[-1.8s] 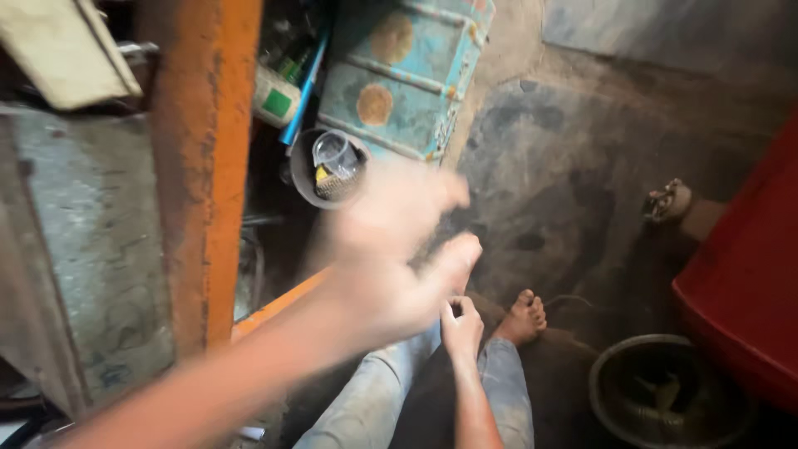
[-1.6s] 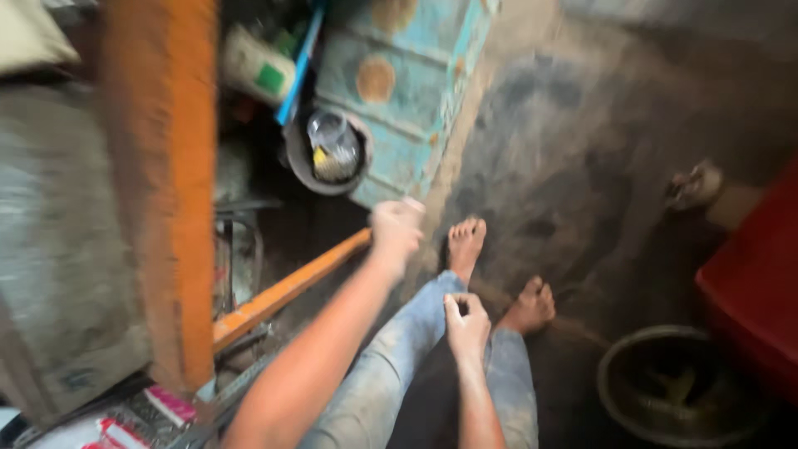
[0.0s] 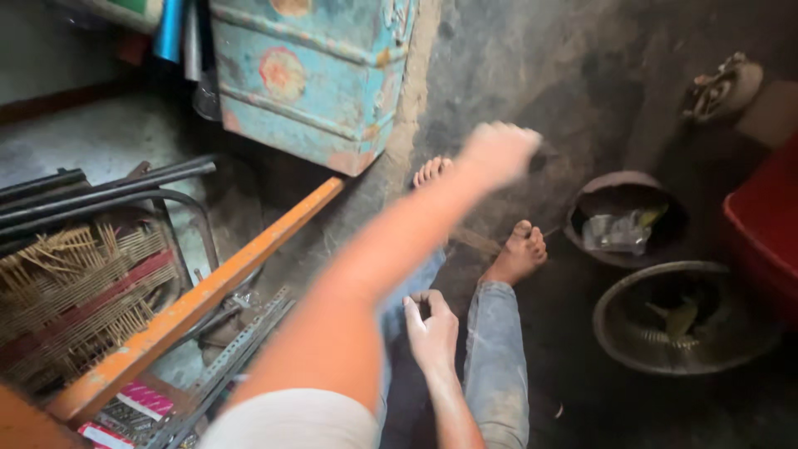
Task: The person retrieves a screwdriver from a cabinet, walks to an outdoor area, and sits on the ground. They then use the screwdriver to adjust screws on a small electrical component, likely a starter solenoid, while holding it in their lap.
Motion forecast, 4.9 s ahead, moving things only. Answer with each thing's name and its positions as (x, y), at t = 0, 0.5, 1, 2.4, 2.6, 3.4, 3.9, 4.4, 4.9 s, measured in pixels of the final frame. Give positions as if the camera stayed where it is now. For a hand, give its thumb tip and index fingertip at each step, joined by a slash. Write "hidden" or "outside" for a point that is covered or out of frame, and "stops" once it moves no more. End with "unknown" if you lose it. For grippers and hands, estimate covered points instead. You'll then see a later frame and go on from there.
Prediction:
teal metal trunk with hinged lid: (314, 72) (317, 48) (160, 72) (245, 124) (212, 125) (195, 6) stops
orange cardboard box: hidden hidden (315, 80) (310, 95) (319, 94) (322, 111) (313, 113) hidden hidden
left hand: (519, 153)/(520, 152) (412, 116)/(407, 107) (238, 69)/(235, 73) (369, 101)/(363, 70) (338, 103)/(338, 63) (355, 120)/(355, 98) (339, 83)/(329, 71) (604, 164)/(608, 148) (427, 247)/(426, 233)
right hand: (409, 299)/(415, 298) (414, 295)/(423, 294) (430, 286)/(437, 285) (406, 297)/(412, 299) (410, 298)/(416, 299) (408, 294)/(413, 297) (403, 293)/(409, 296) (411, 285)/(419, 284) (429, 279)/(441, 277)

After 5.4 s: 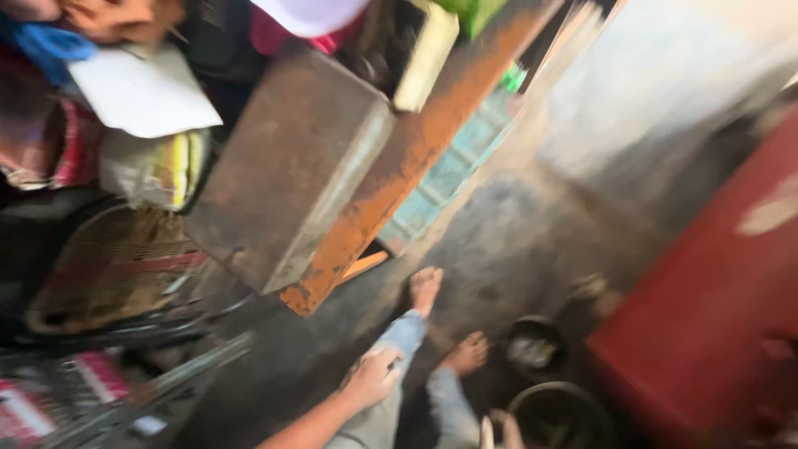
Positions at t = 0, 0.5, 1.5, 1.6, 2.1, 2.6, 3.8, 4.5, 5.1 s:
left hand: (401, 364)/(403, 354) (414, 354)/(412, 345) (586, 58)/(589, 48) (598, 22)/(600, 15) (581, 32)/(585, 25) (576, 35)/(582, 28) (574, 37)/(579, 32) (576, 38)/(582, 30) (567, 51)/(573, 48)
right hand: (479, 394)/(487, 388) (546, 419)/(550, 415) (704, 172)/(700, 180) (716, 88)/(712, 102) outside outside (647, 11)/(669, 0) outside outside

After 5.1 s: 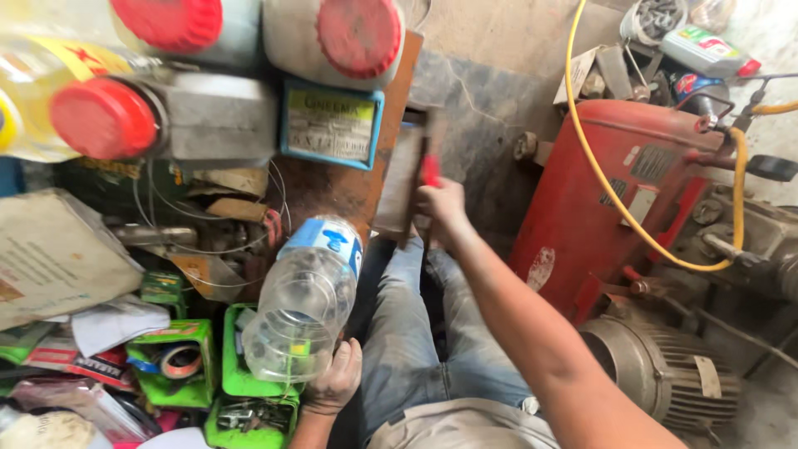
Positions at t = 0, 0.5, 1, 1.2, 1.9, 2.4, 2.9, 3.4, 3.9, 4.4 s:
red-handled screwdriver: (430, 177) (512, 127) outside outside outside hidden hidden hidden hidden hidden
right hand: (415, 184)/(414, 180) (497, 138)/(496, 138) outside outside outside unknown

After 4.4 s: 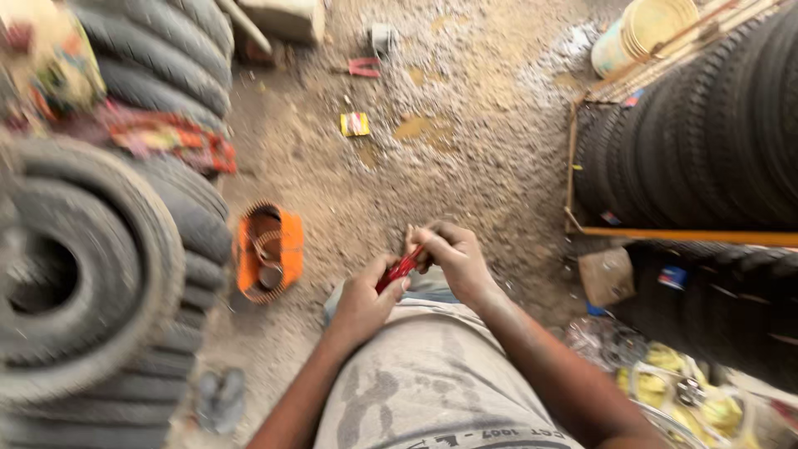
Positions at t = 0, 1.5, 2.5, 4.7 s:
red-handled screwdriver: (403, 266) outside outside hidden
left hand: (406, 282)/(402, 265) outside outside outside
right hand: (426, 234)/(417, 239) outside outside outside

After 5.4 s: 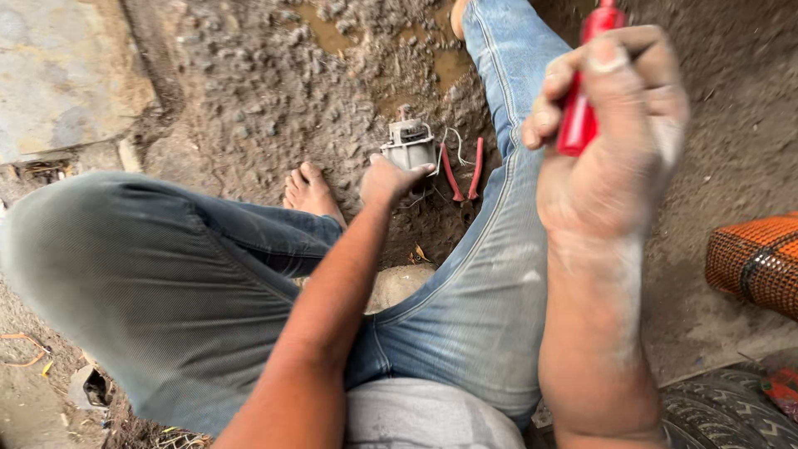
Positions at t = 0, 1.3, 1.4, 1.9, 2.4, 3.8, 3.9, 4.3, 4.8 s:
red-handled screwdriver: (591, 69) (478, 79) (442, 65) (408, 72) (412, 72) (422, 55) (413, 58) (418, 37) outside
small grey electric motor with wires: (410, 150) (298, 114) (288, 110) (335, 116) (328, 110) (269, 40) (258, 28) (254, 0) (380, 19)
left hand: (431, 169)/(376, 163) (324, 184)/(274, 37) (317, 183)/(273, 36) (343, 183)/(314, 44) (338, 169)/(294, 35) (199, 34)/(296, 12) (186, 21)/(287, 4) (173, 6)/outside (334, 94)/outside
right hand: (602, 52)/(592, 77) (457, 106)/(441, 81) (426, 118)/(409, 90) (412, 106)/(410, 124) (416, 112)/(405, 121) (412, 122)/(429, 136) (393, 136)/(417, 148) (386, 119)/(395, 101) (435, 113)/(462, 72)

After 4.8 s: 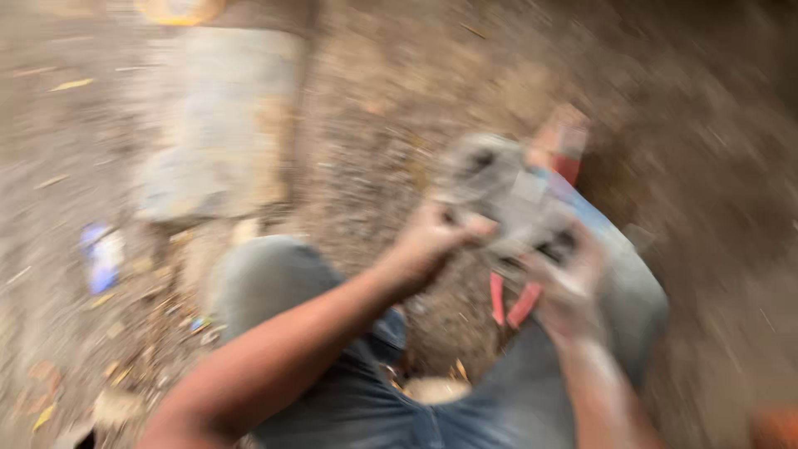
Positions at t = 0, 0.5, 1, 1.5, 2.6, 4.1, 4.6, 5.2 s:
red-handled screwdriver: (567, 172) (699, 213) (630, 268) (670, 382) (641, 385) (695, 390) (713, 364) (726, 332)
small grey electric motor with wires: (509, 200) (596, 225) (544, 280) (542, 280) (526, 273) (552, 300) (548, 275) (550, 266)
left hand: (487, 229)/(489, 169) (511, 271)/(503, 146) (529, 333)/(537, 207) (538, 314)/(519, 187) (517, 302)/(512, 200) (543, 357)/(545, 244) (549, 341)/(544, 227) (556, 329)/(551, 214)
right hand: (523, 252)/(539, 233) (633, 242)/(624, 235) (541, 341)/(603, 292) (677, 405)/(717, 390) (652, 415)/(672, 404) outside outside outside

